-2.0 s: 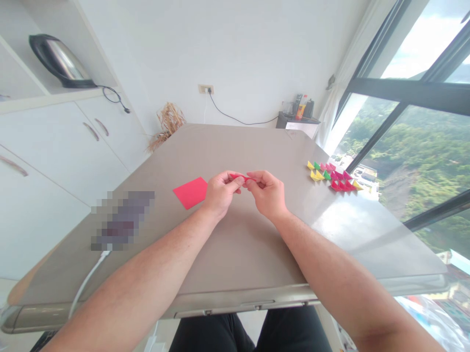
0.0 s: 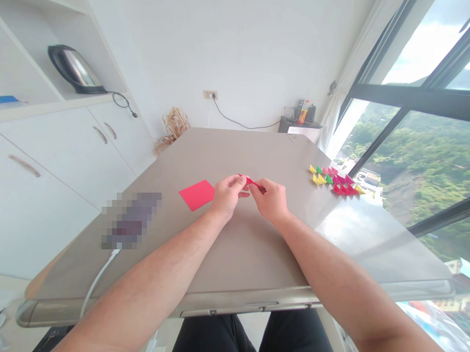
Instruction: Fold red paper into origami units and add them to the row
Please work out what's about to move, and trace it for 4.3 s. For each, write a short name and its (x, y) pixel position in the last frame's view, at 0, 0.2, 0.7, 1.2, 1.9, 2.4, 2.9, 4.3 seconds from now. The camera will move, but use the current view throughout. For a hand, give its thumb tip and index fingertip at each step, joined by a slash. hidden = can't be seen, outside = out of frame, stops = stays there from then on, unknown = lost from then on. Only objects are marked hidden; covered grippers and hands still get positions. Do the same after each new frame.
small red origami unit: (250, 182) (250, 183) (250, 184) (250, 184) (243, 182) (274, 164) (333, 187) (331, 188)
left hand: (248, 177)/(248, 181) (246, 175)/(247, 178) (249, 181)/(249, 175) (251, 184)/(252, 178) (242, 175)/(244, 176) (251, 188)/(251, 187) (253, 195)/(254, 194) (253, 196)/(254, 195)
right hand: (252, 186)/(252, 193) (251, 188)/(249, 187) (251, 186)/(249, 190) (253, 188)/(250, 193) (252, 188)/(248, 191) (285, 171)/(278, 173) (340, 192)/(335, 194) (336, 192)/(331, 194)

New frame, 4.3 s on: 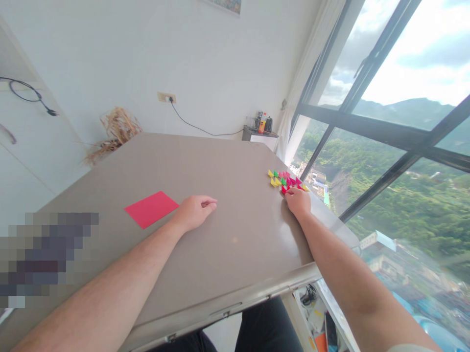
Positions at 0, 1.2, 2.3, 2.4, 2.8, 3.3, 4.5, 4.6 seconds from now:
red paper sheet: hidden hidden (165, 210) (166, 209) (166, 207) (165, 210) (206, 195) (206, 199)
stack of red paper squares: (151, 209) (151, 209) hidden hidden hidden hidden (166, 206) (166, 204)
left hand: (215, 205)/(217, 204) (218, 212)/(220, 212) (159, 212)/(160, 199) (160, 214)/(160, 200) (159, 213)/(158, 205) (155, 208)/(154, 199) (172, 210)/(161, 205) (171, 208)/(159, 204)
right hand: (288, 193)/(285, 196) (226, 221)/(223, 225) (165, 214)/(180, 207) (165, 217)/(179, 209) (168, 218)/(177, 209) (176, 207)/(178, 209) (218, 196)/(220, 198) (219, 199)/(221, 201)

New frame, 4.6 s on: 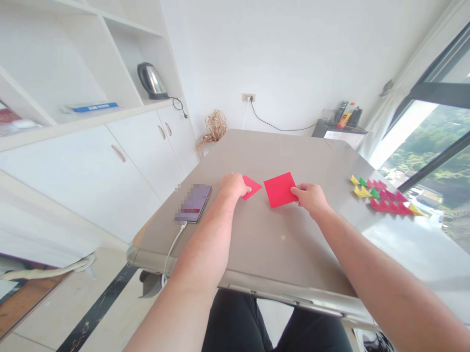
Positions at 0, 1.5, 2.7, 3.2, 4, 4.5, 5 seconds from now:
red paper sheet: (281, 190) (293, 181) (294, 186) stops
stack of red paper squares: (250, 187) (241, 185) stops
left hand: (251, 190)/(242, 185) (284, 176)/(283, 176) (288, 180)/(283, 180) stops
right hand: (293, 192)/(295, 195) (300, 190)/(298, 188) (301, 187)/(305, 194) stops

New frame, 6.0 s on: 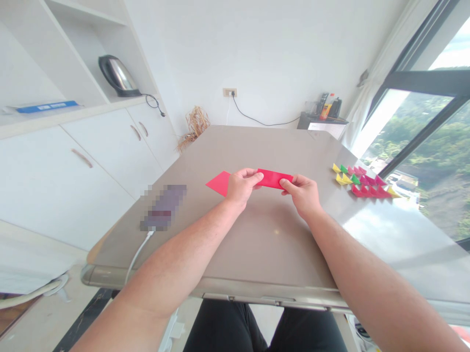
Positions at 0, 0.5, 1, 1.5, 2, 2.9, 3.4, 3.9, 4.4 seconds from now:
red paper sheet: (272, 179) (272, 179) (272, 180) (274, 188) (278, 198) (277, 199) (275, 197) stops
left hand: (265, 173)/(261, 175) (265, 173)/(261, 175) (265, 173)/(261, 175) (267, 180)/(263, 181) (276, 185)/(272, 186) (273, 181)/(271, 187) (271, 178)/(269, 183) (275, 180)/(271, 186) (276, 179)/(273, 185)

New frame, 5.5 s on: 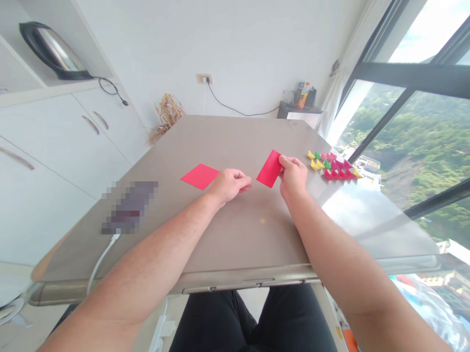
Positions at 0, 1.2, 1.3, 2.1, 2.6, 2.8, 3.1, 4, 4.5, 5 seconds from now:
red paper sheet: (269, 169) (249, 182) (248, 183) (244, 175) (250, 187) (248, 188) (249, 184) (247, 185) (244, 186) (243, 189)
left hand: (254, 177)/(249, 183) (244, 175)/(246, 179) (246, 176)/(247, 180) (233, 167)/(232, 171) (246, 177)/(248, 181) (245, 178)/(245, 183) (241, 176)/(242, 181) (246, 179)/(246, 184) stops
right hand: (279, 157)/(283, 164) (252, 176)/(249, 173) (252, 176)/(249, 181) (263, 166)/(262, 166) (254, 178)/(254, 183) (252, 178)/(252, 183) (257, 175)/(257, 180) (255, 179)/(256, 178) (255, 181)/(247, 179) (250, 182)/(251, 179)

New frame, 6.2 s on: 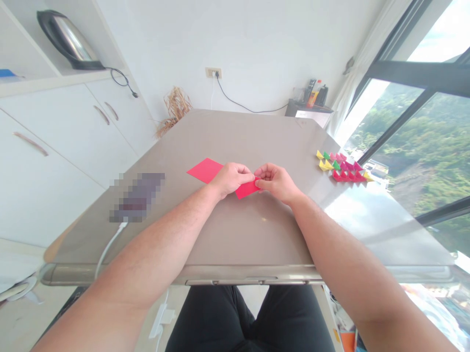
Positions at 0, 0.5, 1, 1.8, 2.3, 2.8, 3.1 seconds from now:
right hand: (256, 185)/(257, 177) (257, 182)/(257, 182) (258, 182)/(261, 186) (260, 178)/(261, 182) (262, 180)/(263, 185) (266, 179)/(268, 183) (260, 177)/(266, 181)

